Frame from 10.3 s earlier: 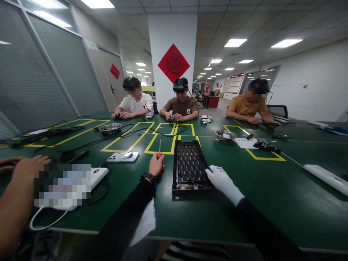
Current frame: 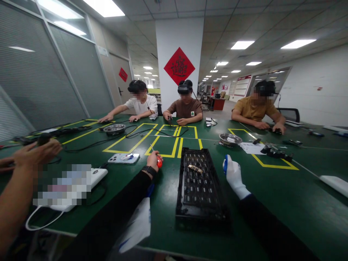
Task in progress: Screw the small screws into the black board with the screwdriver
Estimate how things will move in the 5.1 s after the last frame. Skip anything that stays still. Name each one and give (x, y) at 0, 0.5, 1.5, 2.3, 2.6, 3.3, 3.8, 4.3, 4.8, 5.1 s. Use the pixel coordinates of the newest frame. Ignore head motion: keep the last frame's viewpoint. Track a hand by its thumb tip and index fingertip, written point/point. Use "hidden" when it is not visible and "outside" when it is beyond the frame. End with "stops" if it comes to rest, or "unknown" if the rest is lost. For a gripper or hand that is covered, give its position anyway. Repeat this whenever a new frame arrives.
red and black screwdriver: (157, 159) (163, 151) (166, 143) (190, 147) (173, 148) (176, 158) (177, 159) stops
small gold-colored strip: (196, 169) (196, 169) (196, 169) (196, 169) (196, 170) (195, 188) (191, 211) (191, 204) (209, 184) (210, 183)
left hand: (160, 151)/(161, 153) (166, 145)/(166, 146) (168, 146)/(165, 146) (194, 146)/(196, 150) (179, 150)/(177, 153) (183, 162)/(178, 163) (184, 164)/(178, 165) (184, 164)/(178, 166) (182, 167)/(179, 167) (181, 168)/(179, 167)

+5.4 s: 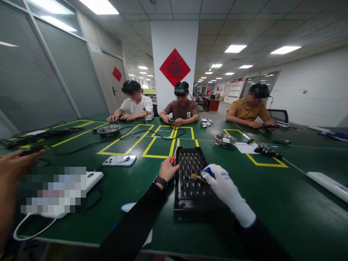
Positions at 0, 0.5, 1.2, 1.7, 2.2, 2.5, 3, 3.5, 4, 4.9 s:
red and black screwdriver: (173, 158) (181, 162) (171, 159) (175, 161) stops
small gold-colored strip: (198, 178) (190, 170) (191, 198) (188, 204) stops
left hand: (178, 164)/(175, 164) (190, 175)/(185, 168) (178, 165)/(172, 164) (178, 165)/(175, 166) stops
right hand: (205, 171)/(206, 173) (193, 164)/(195, 167) (198, 197)/(196, 195) (195, 203)/(192, 200) (194, 201)/(192, 200) (196, 202)/(192, 201) (195, 200)/(193, 201) (195, 202)/(194, 201) (194, 200)/(191, 201) (194, 198)/(191, 199)

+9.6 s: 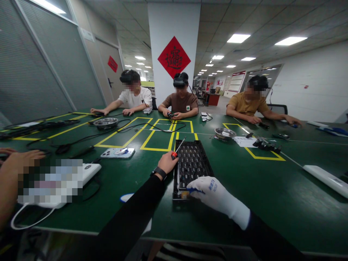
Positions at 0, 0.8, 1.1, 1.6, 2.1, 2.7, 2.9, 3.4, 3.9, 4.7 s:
left hand: (178, 158)/(175, 158) (177, 158)/(174, 158) (177, 158)/(174, 158) (178, 158)/(174, 158) (177, 158)/(174, 158) (178, 158)/(175, 158) (177, 158)/(175, 158) (177, 158)/(175, 159) (177, 151)/(173, 153) (179, 151)/(177, 143)
right hand: (193, 193)/(189, 189) (193, 192)/(188, 190) (193, 192)/(188, 190) (191, 192)/(189, 190) (204, 168)/(194, 167) (196, 171)/(195, 168) (194, 165)/(193, 164) (196, 164)/(190, 161) (194, 159)/(192, 153) unknown

